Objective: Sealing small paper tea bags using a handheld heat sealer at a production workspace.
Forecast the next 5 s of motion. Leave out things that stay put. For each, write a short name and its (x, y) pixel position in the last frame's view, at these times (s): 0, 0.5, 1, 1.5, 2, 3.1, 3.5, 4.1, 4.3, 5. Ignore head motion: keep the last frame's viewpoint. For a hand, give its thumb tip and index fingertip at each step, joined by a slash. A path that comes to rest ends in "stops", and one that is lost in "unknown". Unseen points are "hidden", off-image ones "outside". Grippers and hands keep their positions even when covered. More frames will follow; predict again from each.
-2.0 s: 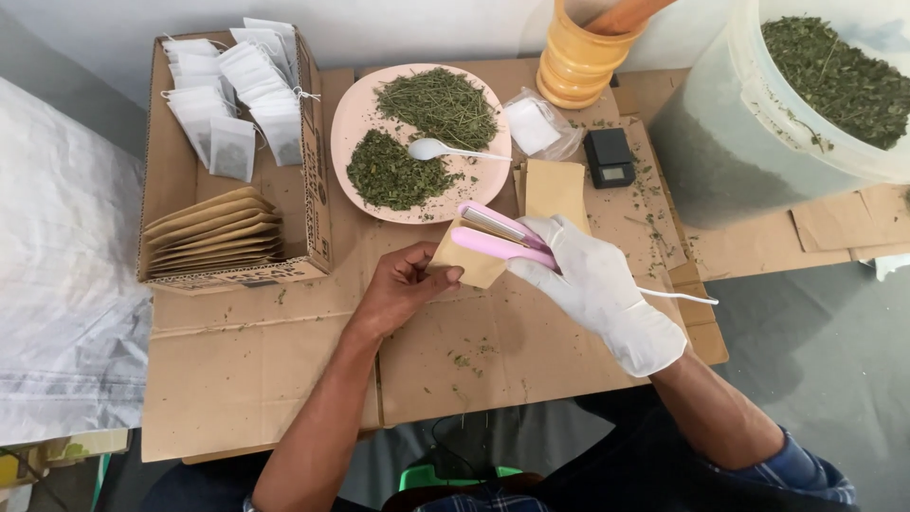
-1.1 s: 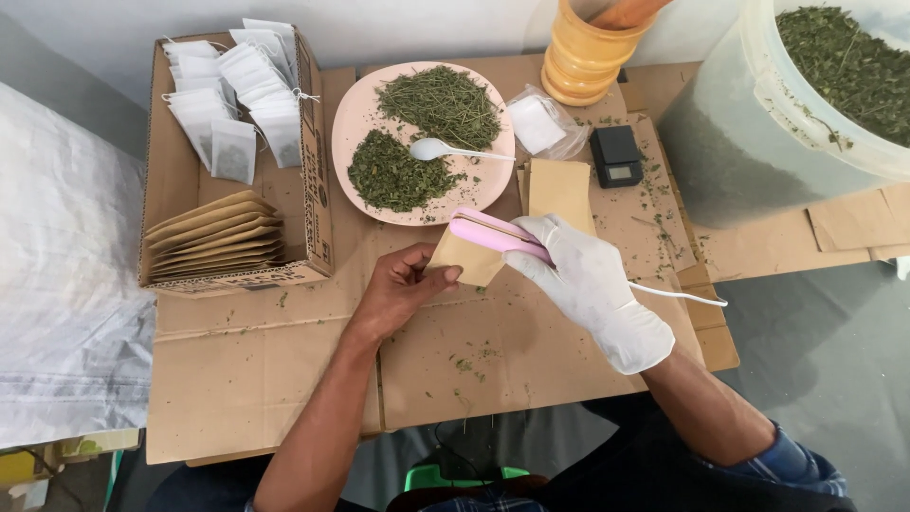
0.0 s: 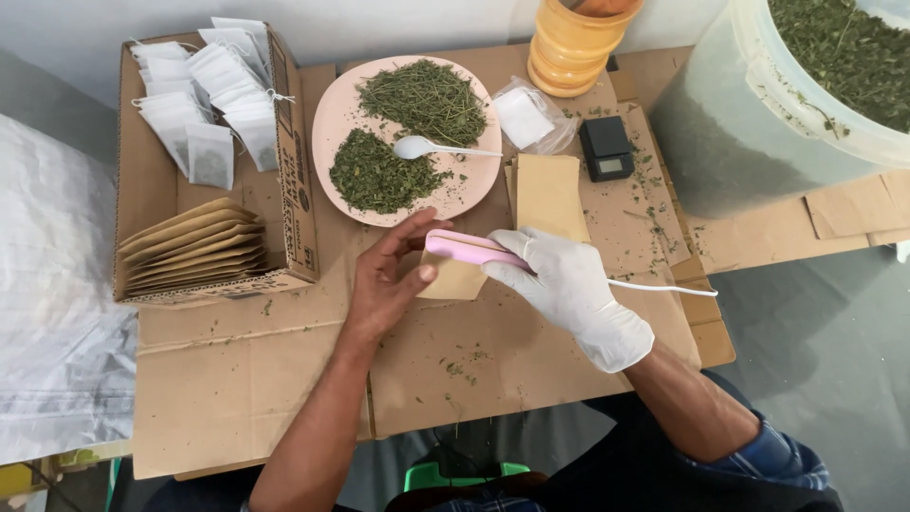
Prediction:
pink handheld heat sealer: (483, 252) (476, 262) (482, 248) (488, 246) (488, 247) (494, 236) (496, 236) (493, 241) (495, 241) (501, 236)
brown kraft paper pouch: (454, 272) (448, 281) (456, 275) hidden hidden (463, 249) (461, 241) (456, 242) (458, 240) (470, 241)
left hand: (439, 274)/(435, 215) (446, 269)/(450, 244) (450, 262)/(452, 228) (458, 261)/(461, 230) (461, 261)/(461, 232) (447, 264)/(440, 233) (447, 258)/(449, 237) stops
right hand: (486, 265)/(491, 240) (480, 275)/(484, 250) (487, 260)/(492, 234) (490, 259)/(495, 229) (492, 261)/(494, 230) (498, 253)/(502, 224) (501, 252)/(504, 224) (501, 255)/(502, 227) (500, 252)/(499, 225) (500, 232)/(498, 248)

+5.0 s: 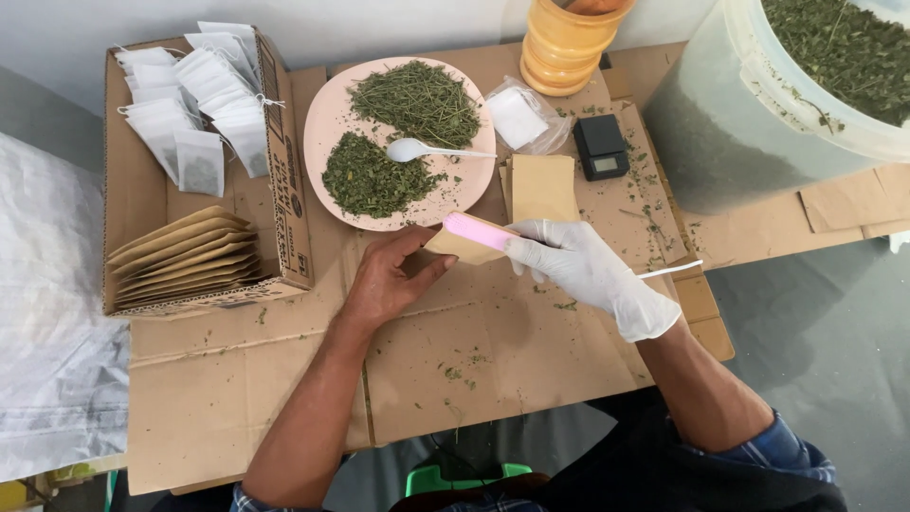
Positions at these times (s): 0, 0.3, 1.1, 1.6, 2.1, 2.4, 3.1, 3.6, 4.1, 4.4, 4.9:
pink handheld heat sealer: (498, 239) (499, 238) (501, 236) (506, 225) (504, 222) (505, 219) (505, 215) (502, 215) (500, 219) stops
left hand: (447, 260)/(448, 243) (450, 261)/(450, 245) (455, 269)/(454, 252) (463, 276)/(466, 263) (457, 281)/(467, 256) (460, 283)/(470, 259) (468, 285)/(471, 282) (458, 271)/(474, 268) (449, 265)/(468, 261) (422, 234)/(467, 245) (464, 275)/(481, 260)
right hand: (496, 236)/(495, 251) (500, 237)/(496, 250) (501, 235)/(501, 252) (511, 236)/(515, 218) (507, 238)/(513, 208) (508, 237)/(513, 208) (508, 232)/(513, 204) (505, 232)/(511, 202) (505, 237)/(512, 207) stops

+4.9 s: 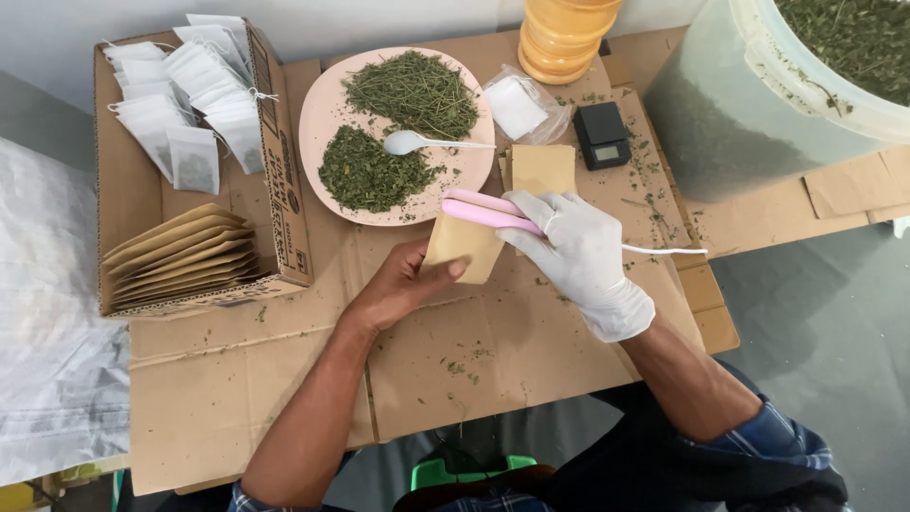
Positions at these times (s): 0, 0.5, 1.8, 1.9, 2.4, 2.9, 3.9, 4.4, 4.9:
pink handheld heat sealer: (498, 213) (509, 225) (477, 219) (477, 220) (470, 219) (469, 208) (470, 201) stops
brown kraft paper pouch: (464, 245) (470, 248) (448, 248) (448, 248) (439, 244) (437, 233) (435, 228) stops
left hand: (464, 268)/(481, 252) (455, 268)/(467, 249) (412, 233)/(425, 263) (409, 232)/(423, 264) (419, 238)/(432, 200) (430, 242)/(438, 234) (433, 238)/(443, 232) (426, 227)/(435, 239) (401, 210)/(423, 221)
right hand: (502, 230)/(508, 200) (506, 236)/(509, 214) (480, 220)/(477, 230) (479, 221)/(477, 229) (465, 226)/(471, 221) (472, 223)/(481, 189) (477, 218)/(484, 189) stops

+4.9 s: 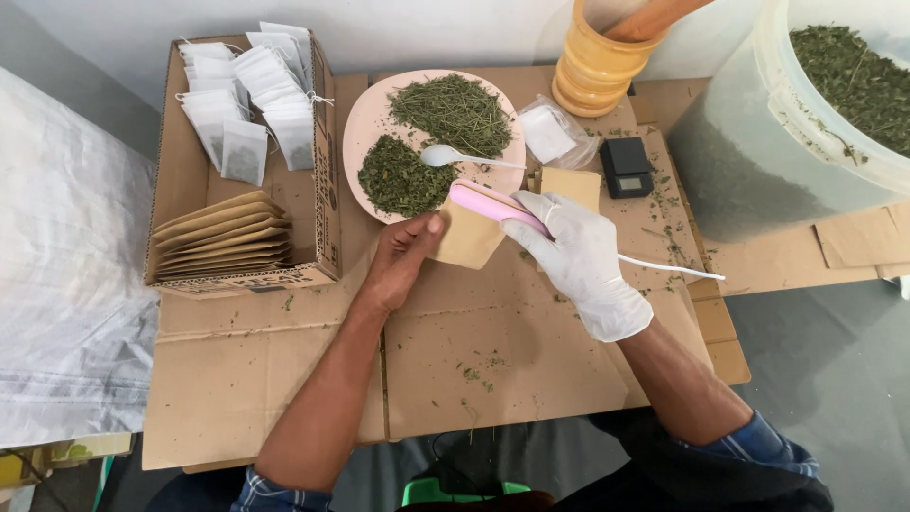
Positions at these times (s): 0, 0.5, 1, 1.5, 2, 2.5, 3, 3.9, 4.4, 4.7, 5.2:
pink handheld heat sealer: (503, 209) (504, 210) (504, 211) (505, 213) (506, 216) (506, 211) (506, 209) (508, 208) (505, 210) (505, 214) (615, 198)
right hand: (507, 222)/(515, 196) (502, 222)/(507, 203) (502, 219)/(507, 200) (507, 218)/(511, 210) (507, 216)/(503, 230) (509, 216)/(508, 216) (508, 216)/(516, 201) (508, 218)/(518, 196) (507, 221)/(515, 200) (509, 228)/(516, 204) (603, 214)/(621, 178)

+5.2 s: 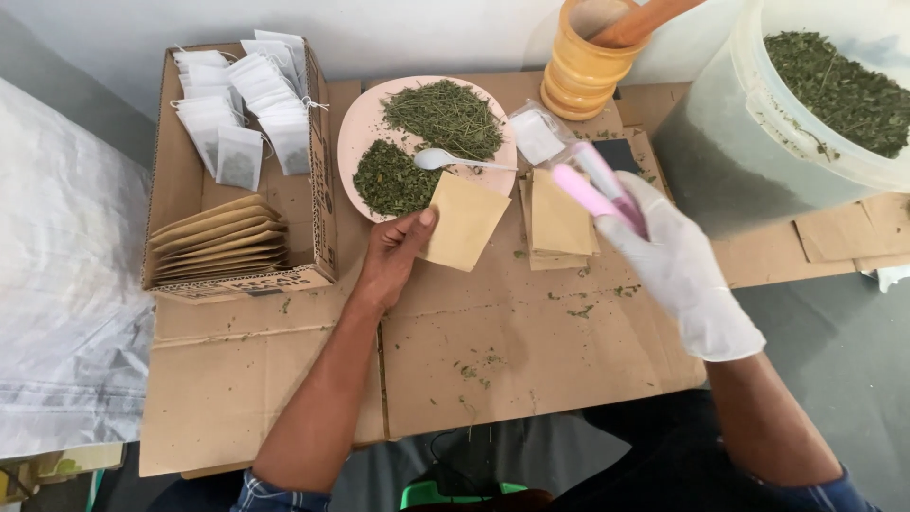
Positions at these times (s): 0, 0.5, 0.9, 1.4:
pink handheld heat sealer: (604, 195) (631, 229) (629, 234) (628, 237)
left hand: (426, 220)/(443, 226) (424, 214)/(406, 250) (422, 213)/(405, 250) (412, 221)/(432, 228)
right hand: (594, 210)/(609, 176) (626, 247)/(648, 219) (622, 255)/(648, 235) (617, 264)/(649, 223)

